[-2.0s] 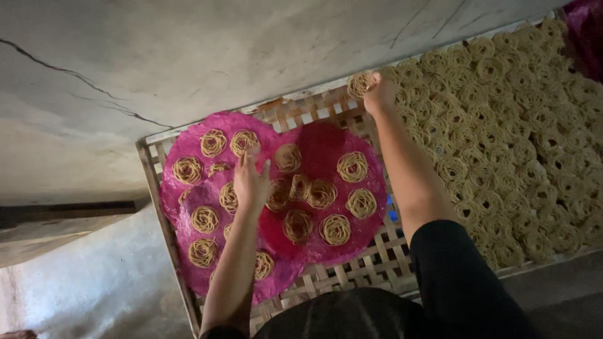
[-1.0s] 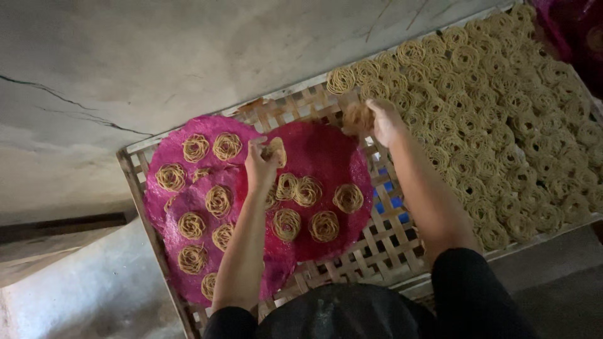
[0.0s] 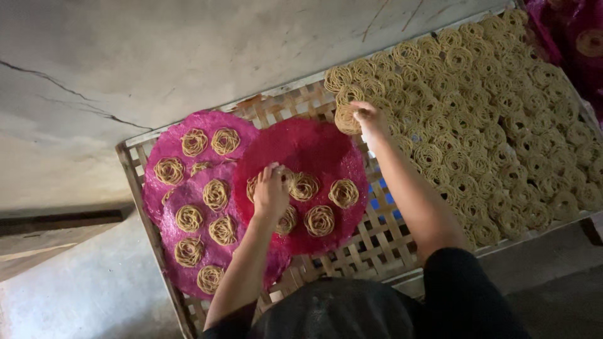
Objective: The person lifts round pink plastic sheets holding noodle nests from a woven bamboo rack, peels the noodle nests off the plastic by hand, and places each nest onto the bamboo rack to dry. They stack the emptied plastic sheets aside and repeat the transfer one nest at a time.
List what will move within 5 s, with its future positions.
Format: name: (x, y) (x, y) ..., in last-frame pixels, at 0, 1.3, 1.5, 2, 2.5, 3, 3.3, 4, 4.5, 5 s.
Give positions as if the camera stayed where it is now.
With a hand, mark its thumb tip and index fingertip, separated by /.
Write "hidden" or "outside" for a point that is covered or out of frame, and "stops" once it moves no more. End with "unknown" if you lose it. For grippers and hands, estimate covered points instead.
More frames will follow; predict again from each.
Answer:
noodle nest: (348, 119) (360, 120) stops
noodle nest: (282, 179) (369, 138) stops
noodle nest: (302, 186) (308, 188) (307, 188) (380, 171) (378, 164) stops
noodle nest: (343, 193) (343, 193) (343, 193) (343, 193) (346, 195) (381, 189) (387, 187) (387, 194) stops
noodle nest: (319, 220) (319, 220) (319, 220) (319, 220) (319, 220) (319, 220) (322, 215) (389, 214) (395, 214) (395, 214)
noodle nest: (284, 219) (284, 219) (284, 219) (284, 219) (284, 219) (284, 219) (284, 219) (287, 214) (295, 221) (396, 226)
left hand: (288, 179)/(281, 160) (301, 188)/(294, 179) (302, 181)/(296, 174) (340, 198)/(332, 182) (344, 191)/(331, 178) (324, 229)/(326, 214) (316, 213)/(310, 201) (296, 220)/(285, 196) (307, 219)/(300, 217) (261, 203)/(235, 188)
right hand: (351, 113)/(349, 102) (372, 136)/(376, 124) (364, 153)/(373, 138) (373, 161)/(368, 163) (376, 167)/(385, 156) (385, 182)/(383, 174) (388, 182)/(397, 166) (390, 199)/(387, 191) (358, 222)/(359, 210) (401, 221)/(400, 210)

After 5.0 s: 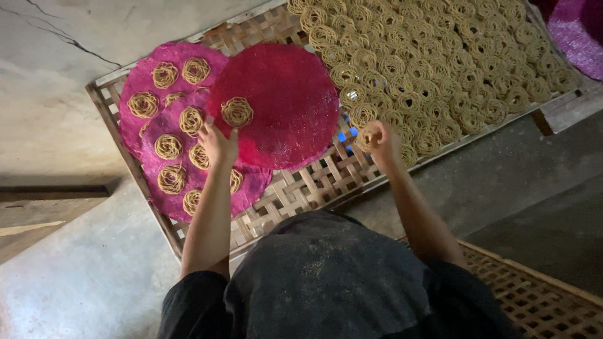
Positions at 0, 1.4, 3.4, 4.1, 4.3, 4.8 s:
round red-pink plastic sheet: (273, 106) (263, 123) (422, 53) stops
round pink plastic sheet: hidden (317, 88) (280, 112) (239, 123) (243, 119) (243, 119)
noodle nest: (236, 112) (379, 165) (384, 154) hidden hidden hidden
noodle nest: hidden hidden (230, 99) (290, 15) (284, 15) (282, 10)
left hand: (236, 130)/(208, 116) (212, 129)/(207, 125) (220, 105)/(218, 103) (184, 114)/(170, 106) (218, 90)/(208, 84) (245, 59)/(234, 59)
right hand: (372, 132)/(370, 122) (385, 164)/(393, 157) (350, 60)/(349, 55) (284, 4)/(286, 7) (282, 0)/(287, 1) (253, 44)/(255, 52)

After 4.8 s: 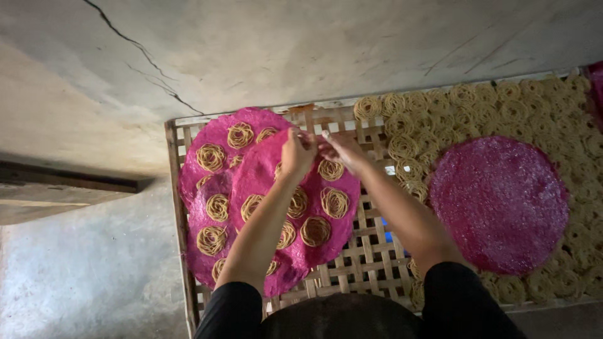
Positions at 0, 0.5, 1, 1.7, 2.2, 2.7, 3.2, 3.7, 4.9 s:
noodle nest: (305, 141) (367, 130) (372, 131) stops
noodle nest: (331, 169) (332, 168) (357, 163) (376, 150) stops
noodle nest: (282, 172) (282, 172) (282, 172) (288, 169) (355, 180) (385, 172) stops
noodle nest: (334, 202) (334, 202) (334, 202) (334, 202) (334, 202) (333, 207) (377, 196) (384, 191) (384, 187)
noodle nest: (296, 202) (296, 202) (296, 202) (296, 202) (296, 202) (296, 202) (296, 201) (294, 199) (392, 216)
noodle nest: (316, 231) (316, 231) (316, 231) (316, 231) (316, 231) (316, 231) (316, 231) (316, 231) (374, 244)
left hand: (315, 141)/(304, 136) (330, 174)/(321, 154) (353, 170)/(348, 164) (283, 166)/(271, 163) (347, 199)/(338, 178) (330, 199)/(328, 186) (304, 208)/(293, 202) (302, 194)/(297, 201) (305, 240)/(289, 228)
right hand: (328, 132)/(326, 137) (368, 124)/(370, 110) (354, 157)/(351, 165) (378, 146)/(382, 132) (358, 169)/(353, 165) (384, 174)/(386, 158) (375, 192)/(372, 186) (368, 196)/(370, 188) (372, 238)/(367, 235)

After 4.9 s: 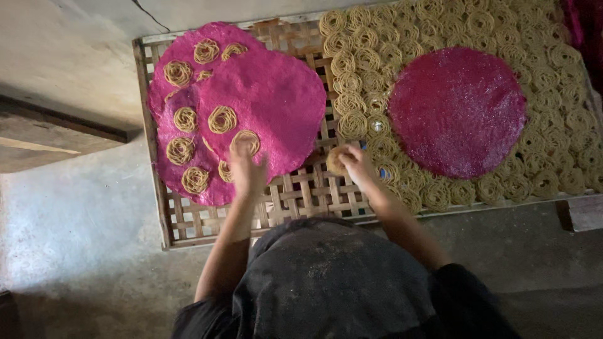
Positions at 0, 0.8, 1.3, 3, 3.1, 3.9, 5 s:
round pink plastic sheet: (263, 115) (263, 115) (274, 119) (335, 130) (438, 105) (471, 132) (471, 132)
noodle nest: (339, 160) (359, 146) (359, 146) hidden hidden hidden hidden
noodle nest: (245, 143) (278, 158) (358, 167) hidden hidden hidden hidden
noodle nest: hidden hidden hidden (255, 149) (258, 146) (294, 168) (354, 208)
left hand: (270, 152)/(254, 139) (274, 167)/(271, 161) (220, 134)/(205, 125) (311, 169)/(316, 151) (268, 151)/(262, 136) (297, 175)/(293, 160) (245, 114)/(236, 105)
right hand: (338, 155)/(333, 153) (295, 157)/(289, 158) (360, 167)/(371, 158) (374, 135)/(372, 148) (474, 125)/(492, 121) (319, 174)/(307, 172) (292, 162)/(292, 150)

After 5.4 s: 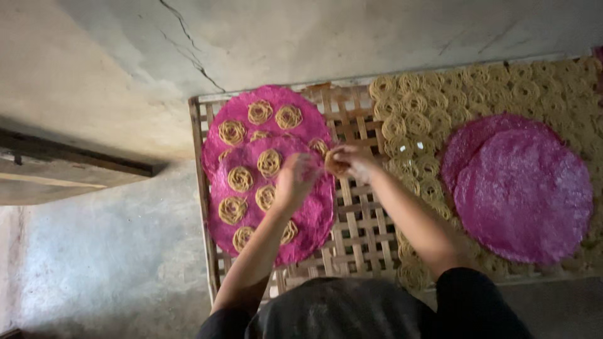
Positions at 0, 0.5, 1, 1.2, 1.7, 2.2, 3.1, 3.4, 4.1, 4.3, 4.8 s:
noodle nest: (336, 162) (357, 91) (363, 89) stops
noodle nest: (269, 163) (268, 164) (318, 150) (339, 121) (365, 106) stops
noodle nest: (239, 179) (239, 179) (239, 179) (239, 179) (239, 178) (339, 143) (371, 125) stops
noodle nest: (267, 198) (267, 198) (267, 198) (267, 198) (267, 198) (267, 198) (326, 198) (362, 150) (375, 145) stops
noodle nest: (286, 231) (286, 231) (286, 231) (286, 231) (286, 231) (286, 231) (286, 231) (283, 227) (331, 216) (363, 177) (373, 170)
left hand: (318, 171)/(313, 165) (265, 164)/(255, 157) (309, 147)/(311, 146) (273, 152)/(265, 145) (238, 173)/(233, 174) (297, 179)/(283, 162) (325, 205)/(316, 189) (292, 230)/(280, 208) (312, 228)/(308, 219) (257, 229)/(236, 215) (265, 230)/(263, 229)
right hand: (333, 150)/(329, 151) (360, 81)/(359, 76) (323, 135)/(315, 147) (336, 122)/(332, 127) (365, 103)/(367, 89) (341, 142)/(337, 141) (324, 189)/(318, 192) (362, 147)/(365, 136) (336, 205)/(331, 212) (367, 176)/(364, 172) (366, 173)/(366, 168)

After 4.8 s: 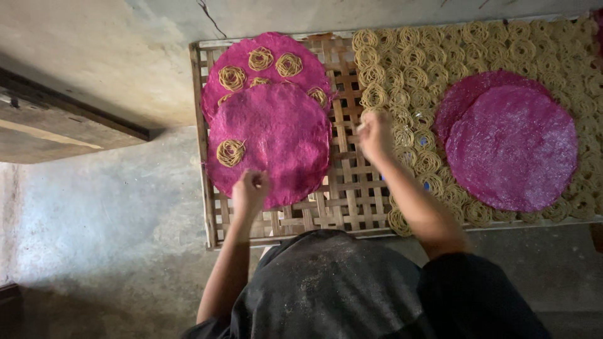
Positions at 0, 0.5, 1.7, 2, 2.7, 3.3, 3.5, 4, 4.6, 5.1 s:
round pink plastic sheet: (269, 145) (269, 145) (269, 145) (269, 146) (166, 126) (444, 102) (515, 125) (517, 157) stops
noodle nest: (254, 181) (366, 144) (376, 142) (376, 142) hidden hidden hidden hidden hidden hidden
noodle nest: (230, 153) (232, 151) (375, 163) hidden hidden hidden hidden hidden hidden hidden
noodle nest: hidden hidden hidden hidden (297, 123) (297, 123) (297, 123) (298, 124) (373, 188) (381, 187)
noodle nest: hidden hidden hidden hidden (308, 156) (308, 156) (308, 156) (308, 156) (309, 157) (321, 178)
left hand: (264, 175)/(262, 175) (239, 153)/(227, 138) (307, 184)/(303, 171) (306, 186)/(305, 177) (123, 171)/(129, 145) (329, 173)/(332, 160) (288, 133)/(282, 121) (309, 117)/(299, 112) (313, 169)/(314, 147) (326, 182)/(326, 180)
right hand: (364, 124)/(365, 118) (367, 142)/(363, 135) (382, 160)/(385, 149) (359, 163)/(363, 153) (329, 178)/(325, 155) (470, 130)/(464, 128) (546, 159)/(536, 158) (460, 182)/(469, 178) (379, 188)/(380, 177) (358, 194)/(350, 189)

